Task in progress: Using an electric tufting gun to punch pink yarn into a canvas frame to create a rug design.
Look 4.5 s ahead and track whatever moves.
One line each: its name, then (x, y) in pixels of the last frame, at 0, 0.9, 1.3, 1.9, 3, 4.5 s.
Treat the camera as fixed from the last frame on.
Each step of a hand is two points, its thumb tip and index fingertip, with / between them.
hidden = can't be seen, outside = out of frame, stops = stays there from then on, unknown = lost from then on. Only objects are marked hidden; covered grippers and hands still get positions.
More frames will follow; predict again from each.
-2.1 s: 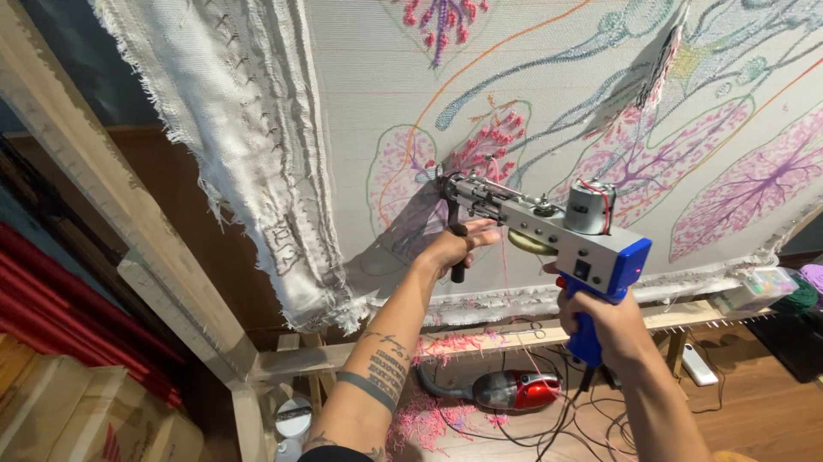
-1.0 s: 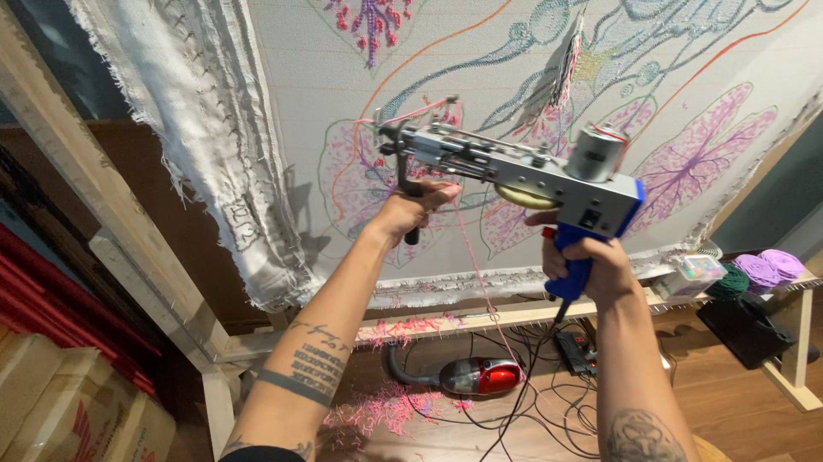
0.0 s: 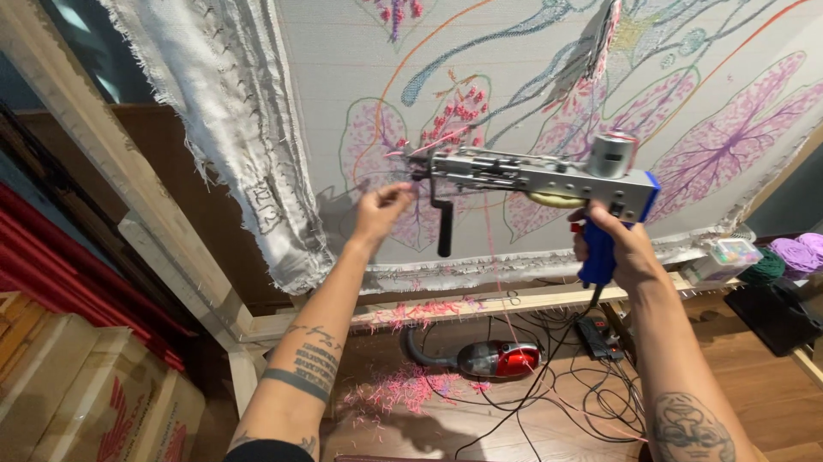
blue and silver tufting gun: (563, 186) (569, 205) (568, 208) (572, 207) (554, 203) (550, 215)
left hand: (415, 197)/(411, 185) (403, 172)/(401, 173) (406, 179)/(405, 180) (408, 176)/(401, 173) (469, 223)/(467, 210) (465, 252)/(469, 249)
right hand: (593, 211)/(592, 213) (598, 235)/(586, 241) (597, 230)/(582, 240) (598, 233)/(583, 243) (579, 228)/(567, 234) (574, 270)/(557, 255)

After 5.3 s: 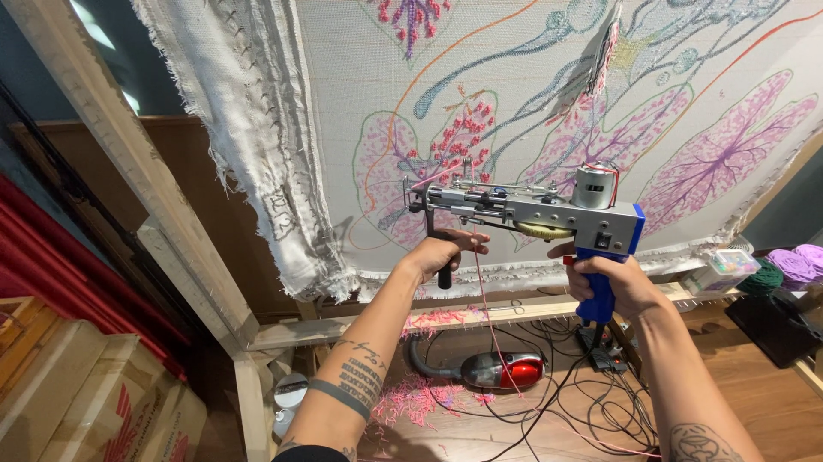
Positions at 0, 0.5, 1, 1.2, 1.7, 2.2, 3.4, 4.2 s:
blue and silver tufting gun: (556, 218) (552, 216) (552, 214) (552, 213) (540, 209) (507, 206) (562, 207) (576, 217)
left hand: (478, 242)/(483, 238) (473, 235)/(472, 232) (482, 228)/(477, 222) (482, 228)/(476, 223) (475, 222)/(470, 220) (464, 208)/(460, 205) (500, 214)/(505, 211) (502, 231)/(504, 229)
right hand: (577, 271)/(558, 254) (566, 266)/(555, 249) (561, 263)/(554, 247) (561, 262)/(553, 247) (547, 256)/(541, 242) (507, 248)/(503, 242) (576, 256)/(568, 231) (590, 269)/(569, 242)

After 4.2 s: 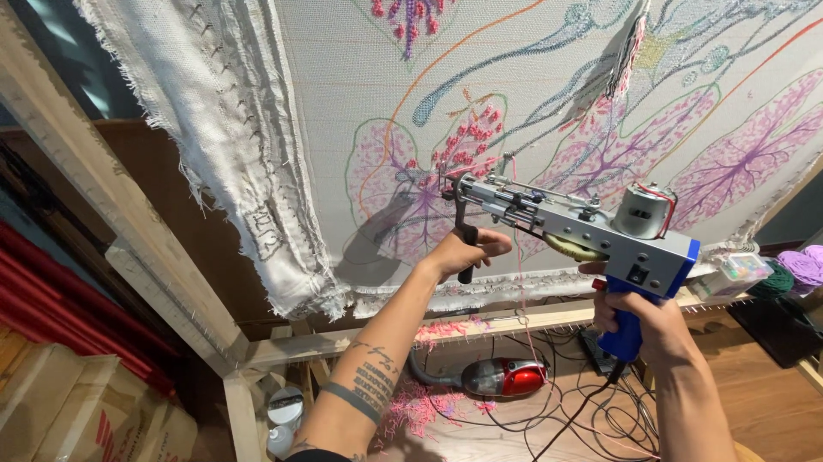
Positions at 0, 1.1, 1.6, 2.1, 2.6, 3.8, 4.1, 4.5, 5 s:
blue and silver tufting gun: (594, 239) (613, 256) (607, 253) (601, 247) (576, 248) (555, 237) (545, 232) (519, 227) (517, 219)
left hand: (509, 250)/(510, 246) (426, 164)/(428, 164) (427, 180)/(424, 175) (412, 194)/(414, 197) (503, 255)/(495, 238) (495, 247)/(489, 242) (487, 238)/(480, 237) (469, 227)/(464, 226) (472, 212)/(465, 209)
right hand: (613, 303)/(587, 269) (638, 323)/(611, 287) (629, 322)/(604, 287) (623, 315)/(619, 302) (591, 313)/(592, 298) (566, 299)/(559, 279) (556, 293)/(550, 276) (522, 287)/(526, 286) (513, 274)/(519, 293)

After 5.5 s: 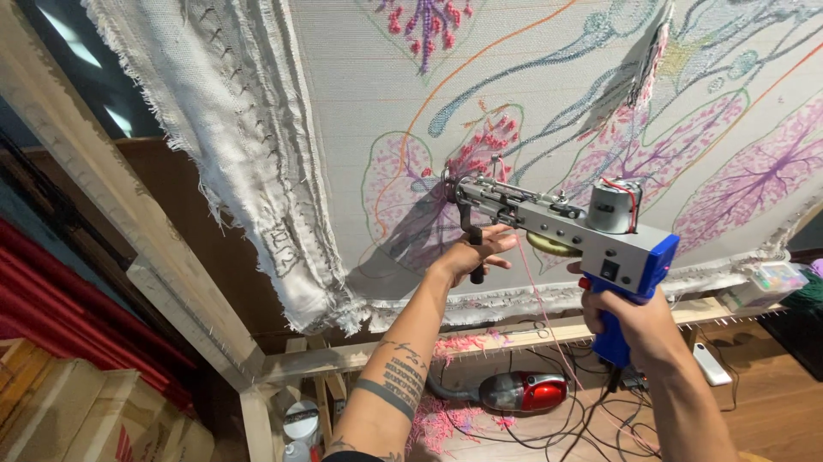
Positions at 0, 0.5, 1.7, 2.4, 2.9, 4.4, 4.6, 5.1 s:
blue and silver tufting gun: (575, 236) (618, 242) (588, 250) (529, 241) (537, 234) (631, 243) (620, 248) (606, 258)
left hand: (511, 242)/(508, 228) (534, 247)/(538, 246) (521, 271)/(518, 258) (488, 233)/(482, 225) (495, 231)/(486, 222) (446, 200)/(433, 203) (445, 197)/(438, 202) (440, 218)/(441, 224)
right hand: (593, 300)/(579, 272) (640, 321)/(613, 280) (604, 321)/(584, 285) (538, 301)/(536, 299) (544, 294)/(549, 305) (649, 315)/(619, 278) (642, 318)/(615, 287) (632, 327)/(601, 293)

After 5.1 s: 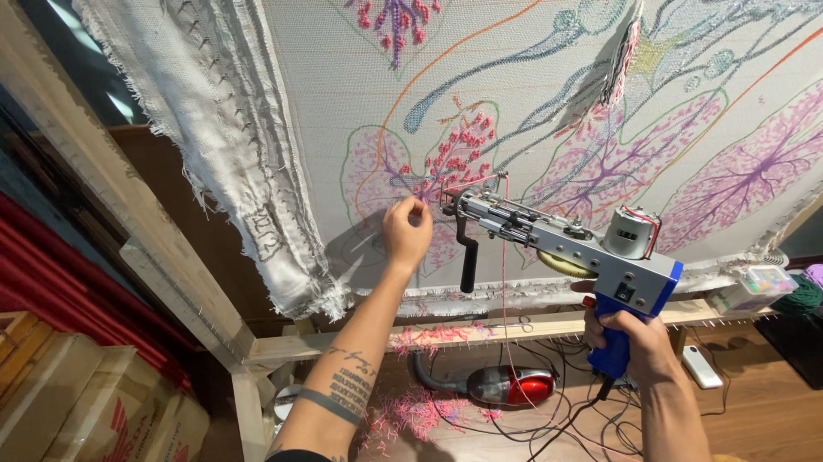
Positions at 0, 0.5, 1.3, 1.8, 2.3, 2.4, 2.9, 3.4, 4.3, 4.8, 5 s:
blue and silver tufting gun: (584, 253) (581, 249) (577, 246) (567, 240) (554, 233) (548, 231) (513, 228) (529, 224) (592, 238) (588, 242) (574, 247)
left hand: (425, 211)/(426, 217) (486, 252)/(478, 249) (508, 270)/(503, 274) (507, 263)/(500, 255) (498, 252)/(492, 246) (494, 247)/(486, 241) (473, 228)/(469, 222) (486, 228)/(479, 218) (509, 235)/(507, 223) (501, 250)/(505, 239) (486, 258)/(490, 241)
right hand: (606, 321)/(579, 288) (603, 320)/(578, 285) (603, 317)/(577, 285) (584, 311)/(566, 277) (569, 305)/(559, 272) (558, 297)/(552, 280) (517, 288)/(508, 275) (527, 282)/(527, 282) (615, 309)/(587, 271) (616, 313)/(582, 277) (608, 313)/(575, 285)

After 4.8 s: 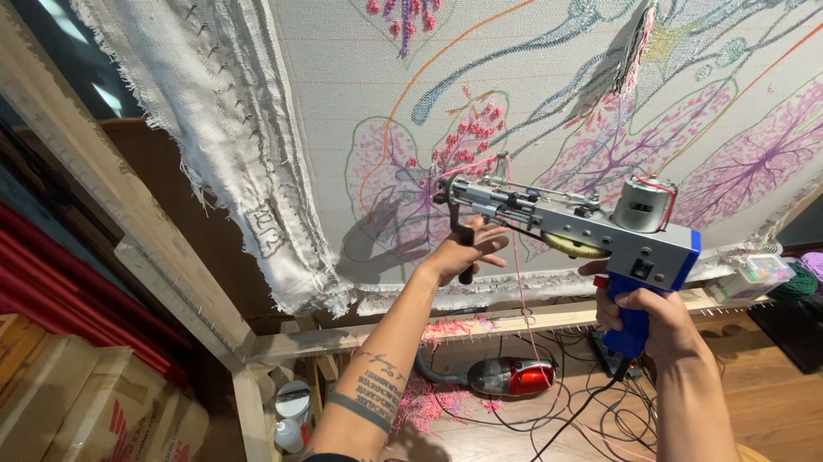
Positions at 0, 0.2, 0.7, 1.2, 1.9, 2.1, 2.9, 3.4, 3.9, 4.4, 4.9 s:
blue and silver tufting gun: (593, 232) (579, 237) (576, 239) (572, 234) (534, 223) (519, 225) (503, 217) (557, 222) (583, 224) (589, 230) (602, 234)
left hand: (504, 242)/(507, 230) (489, 250)/(491, 232) (498, 247)/(500, 248) (491, 234)/(498, 235) (476, 221)/(474, 223) (470, 219)/(469, 220) (460, 205)/(457, 206) (496, 223)/(504, 220) (505, 227)/(510, 227) (504, 232)/(506, 232) (509, 224)/(508, 227)
right hand: (623, 303)/(588, 267) (615, 304)/(580, 276) (615, 309)/(586, 281) (605, 308)/(577, 271) (545, 291)/(538, 271) (525, 291)/(521, 275) (505, 274)/(495, 260) (576, 295)/(560, 258) (606, 303)/(578, 262) (606, 308)/(577, 265) (613, 309)/(585, 268)

